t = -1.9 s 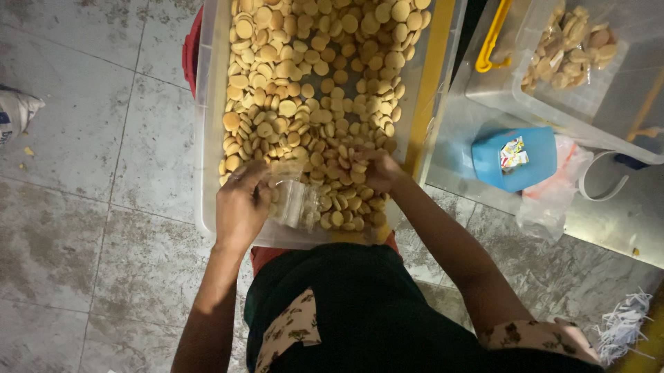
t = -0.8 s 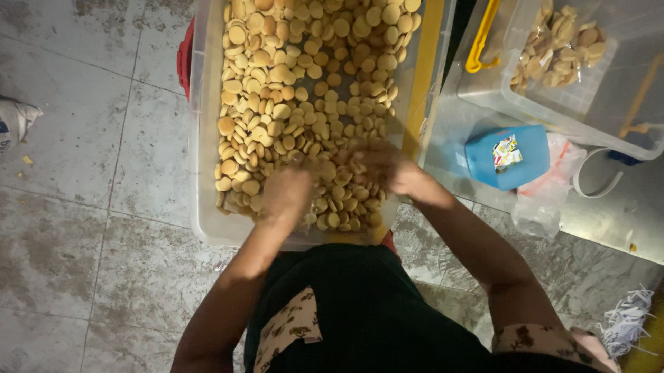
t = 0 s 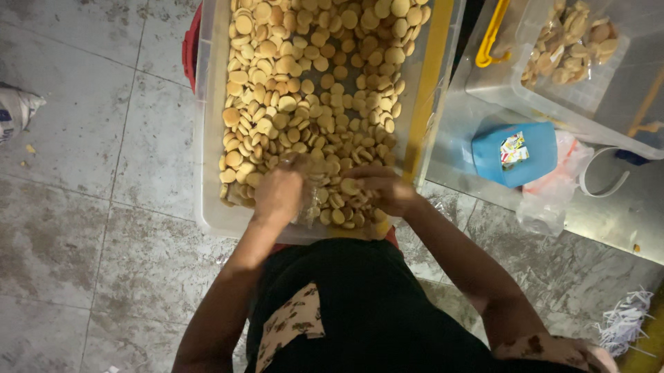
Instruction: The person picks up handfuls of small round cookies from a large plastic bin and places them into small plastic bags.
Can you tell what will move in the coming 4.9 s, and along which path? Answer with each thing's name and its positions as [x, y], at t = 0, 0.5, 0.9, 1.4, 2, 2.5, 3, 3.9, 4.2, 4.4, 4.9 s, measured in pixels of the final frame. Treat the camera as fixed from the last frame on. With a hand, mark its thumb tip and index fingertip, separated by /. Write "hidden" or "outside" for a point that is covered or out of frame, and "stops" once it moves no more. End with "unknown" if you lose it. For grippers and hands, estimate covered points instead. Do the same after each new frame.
small clear plastic cookie bag: [315, 167] [329, 171] [322, 188] [295, 172] [306, 171] [312, 173] [332, 175] [355, 178] [358, 175] [361, 174] [385, 183]
handful of round cookies: hidden hidden hidden hidden [362, 170] [363, 180] [342, 186] hidden hidden hidden hidden
left hand: [294, 186]/[297, 182] [321, 186]/[332, 169] [309, 195]/[323, 182] [281, 195]/[288, 169] [296, 185]/[301, 154] [307, 189]/[312, 176] [317, 191]/[332, 163] [337, 190]/[344, 167] [339, 190]/[346, 165] [343, 186]/[353, 162] [375, 192]/[385, 168]
right hand: [359, 184]/[343, 176] [359, 176]/[345, 173] [371, 96]/[375, 83] [337, 150]/[341, 141] [370, 148]/[348, 146] [366, 165]/[343, 165] [347, 204]/[343, 193] [507, 149]/[512, 143] [491, 143]/[494, 142] [503, 145]/[506, 144] [516, 150]/[517, 146]

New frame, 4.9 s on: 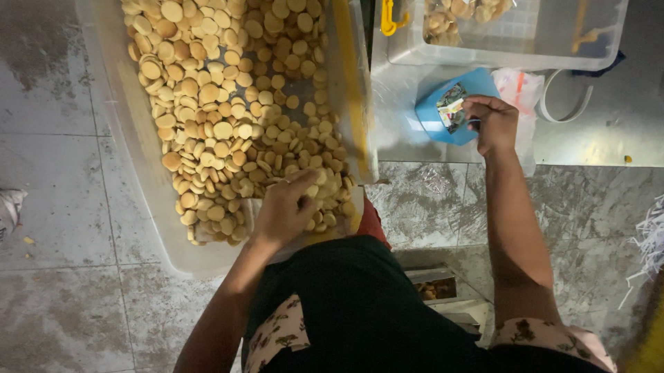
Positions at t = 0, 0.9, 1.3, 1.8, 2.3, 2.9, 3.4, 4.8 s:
small clear plastic cookie bag: [324, 184] [332, 188] [343, 203] [347, 203] [348, 203] [339, 193] [552, 6] outside
small clear plastic cookie bag: hidden hidden hidden hidden hidden hidden [258, 222] [295, 233]
small printed paper label: [456, 106] [459, 101] [372, 178] [357, 185] [355, 178] hidden hidden hidden
left hand: [316, 196]/[319, 170] [317, 201]/[319, 174] [356, 186]/[356, 184] [351, 187]/[353, 183] [347, 185]/[353, 179] [336, 185]/[345, 177] [255, 228]/[241, 218] [265, 209]/[262, 199]
right hand: [469, 106]/[469, 101] [464, 105]/[462, 100] [390, 168]/[386, 166] [416, 151]/[410, 153] [361, 187]/[366, 183] [354, 214]/[349, 188] [594, 11]/[582, 20] [286, 211]/[279, 205]

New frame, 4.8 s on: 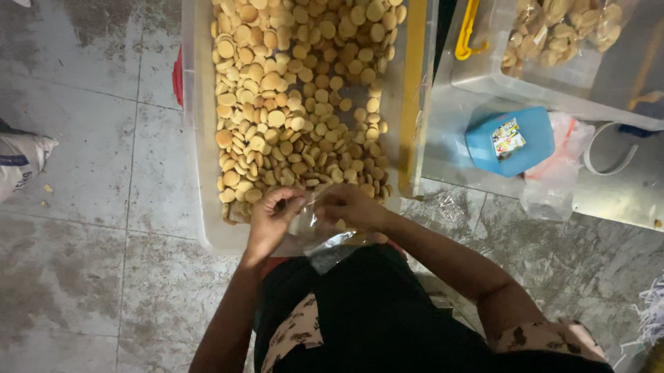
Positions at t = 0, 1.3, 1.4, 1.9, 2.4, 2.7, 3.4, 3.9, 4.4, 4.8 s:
small clear plastic cookie bag: [327, 230] [258, 205] [257, 202] [274, 179] [279, 178] [295, 178] [299, 186] [278, 185] stops
handful of round cookies: hidden hidden hidden [333, 152] [339, 163] [336, 189] hidden hidden hidden hidden
handful of round cookies: hidden hidden hidden hidden hidden hidden hidden hidden [333, 160] [340, 173]
left hand: [304, 201]/[302, 191] [240, 212]/[238, 197] [238, 209]/[235, 191] [251, 197]/[255, 178] [259, 191]/[263, 174] [294, 179]/[299, 173] [293, 196]/[296, 176] [265, 205]/[268, 177] stops
right hand: [321, 207]/[315, 200] [300, 117]/[300, 90] [303, 134]/[305, 107] [331, 150]/[328, 141] [349, 143]/[329, 151] [341, 166]/[318, 174] [331, 119]/[335, 116] [297, 167]/[286, 141] [333, 127]/[314, 145] [339, 152]/[327, 152]

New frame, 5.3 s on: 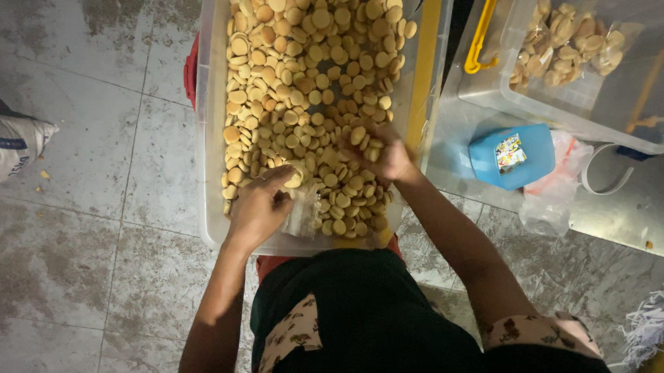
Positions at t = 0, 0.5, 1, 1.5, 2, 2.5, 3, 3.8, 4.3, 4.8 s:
small clear plastic cookie bag: [296, 176] [323, 172] [311, 170] [337, 170] [356, 182] [365, 180] [376, 182] [367, 182] [485, 145] [558, 59]
handful of round cookies: [364, 143] [364, 174] [389, 171] [370, 188] hidden hidden hidden hidden hidden hidden
left hand: [288, 195]/[292, 170] [309, 182]/[317, 169] [305, 180]/[305, 159] [333, 185]/[337, 166] [344, 189]/[348, 167] [349, 186]/[354, 168] [361, 191]/[368, 167] [357, 202]/[364, 186] [292, 205]/[285, 194] [283, 217]/[275, 210]
right hand: [363, 133]/[352, 128] [375, 149]/[347, 157] [381, 151]/[372, 151] [368, 160]/[346, 171] [457, 168]/[453, 162] [491, 152]/[499, 150] [484, 167]/[485, 159] [370, 202]/[377, 193] [520, 147]/[507, 141] [584, 56]/[592, 64]

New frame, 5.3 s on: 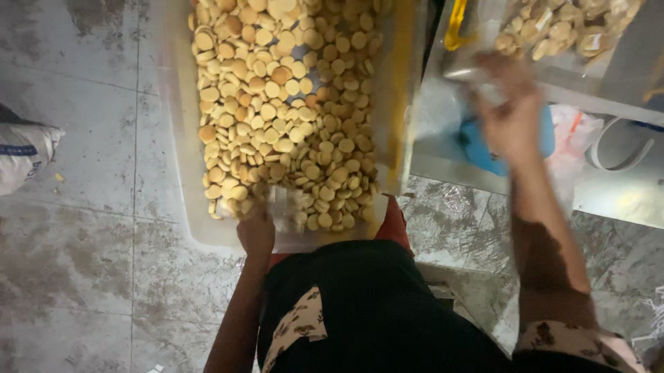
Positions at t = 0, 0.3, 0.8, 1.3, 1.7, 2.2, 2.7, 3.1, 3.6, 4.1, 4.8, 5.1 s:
small clear plastic cookie bag: [280, 205] [285, 210] [280, 226] [271, 215] [229, 230] [229, 217] [252, 198] [251, 185] [269, 180] [291, 174] [270, 178] [245, 189]
handful of round cookies: hidden hidden hidden hidden hidden hidden [316, 149] [319, 157] [327, 153] [319, 180] hidden hidden
left hand: [269, 212]/[266, 207] [283, 224]/[284, 219] [267, 215]/[271, 212] [268, 223]/[262, 231] [207, 239]/[208, 227] [207, 230]/[206, 216] [227, 205]/[230, 188] [231, 199]/[231, 183] [249, 191]/[253, 179] [286, 174]/[286, 170] [268, 203]/[273, 185] [240, 214]/[235, 190]
right hand: [467, 94]/[474, 67] [310, 196]/[313, 202] [288, 216]/[283, 204] [286, 236]/[295, 229] [242, 66]/[249, 48] [263, 132]/[265, 112] [317, 119]/[298, 125] [322, 136]/[307, 143] [331, 137]/[307, 140] [319, 155]/[296, 165] [308, 109]/[308, 103] [261, 139]/[275, 123]

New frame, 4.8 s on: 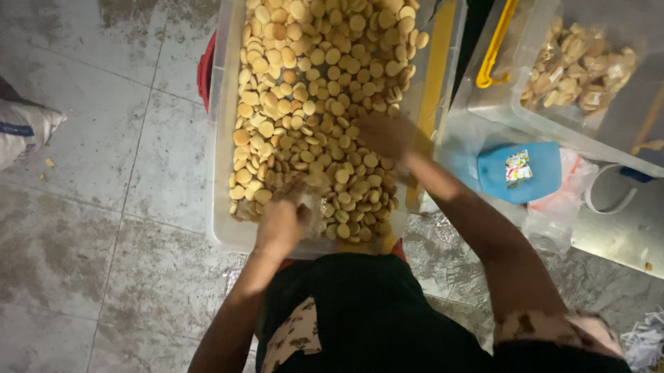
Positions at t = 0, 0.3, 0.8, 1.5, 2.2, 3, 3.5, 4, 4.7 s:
small clear plastic cookie bag: [311, 184] [286, 192] [285, 188] [303, 187] [315, 188] [327, 173] [306, 152] [322, 171] [343, 182]
handful of round cookies: hidden hidden hidden [376, 183] [382, 192] [358, 196] hidden hidden hidden
left hand: [308, 209]/[313, 191] [278, 217]/[276, 192] [275, 209]/[272, 183] [288, 207]/[291, 181] [301, 203]/[305, 179] [339, 187]/[316, 157] [320, 169]/[311, 152] [305, 187]/[312, 170] [331, 196]/[340, 177]
right hand: [355, 124]/[352, 118] [294, 147]/[306, 133] [336, 156]/[333, 147] [369, 165]/[355, 173] [380, 169]/[354, 173] [361, 171]/[336, 171] [375, 131]/[371, 130] [346, 132]/[349, 120] [371, 180]/[348, 189]

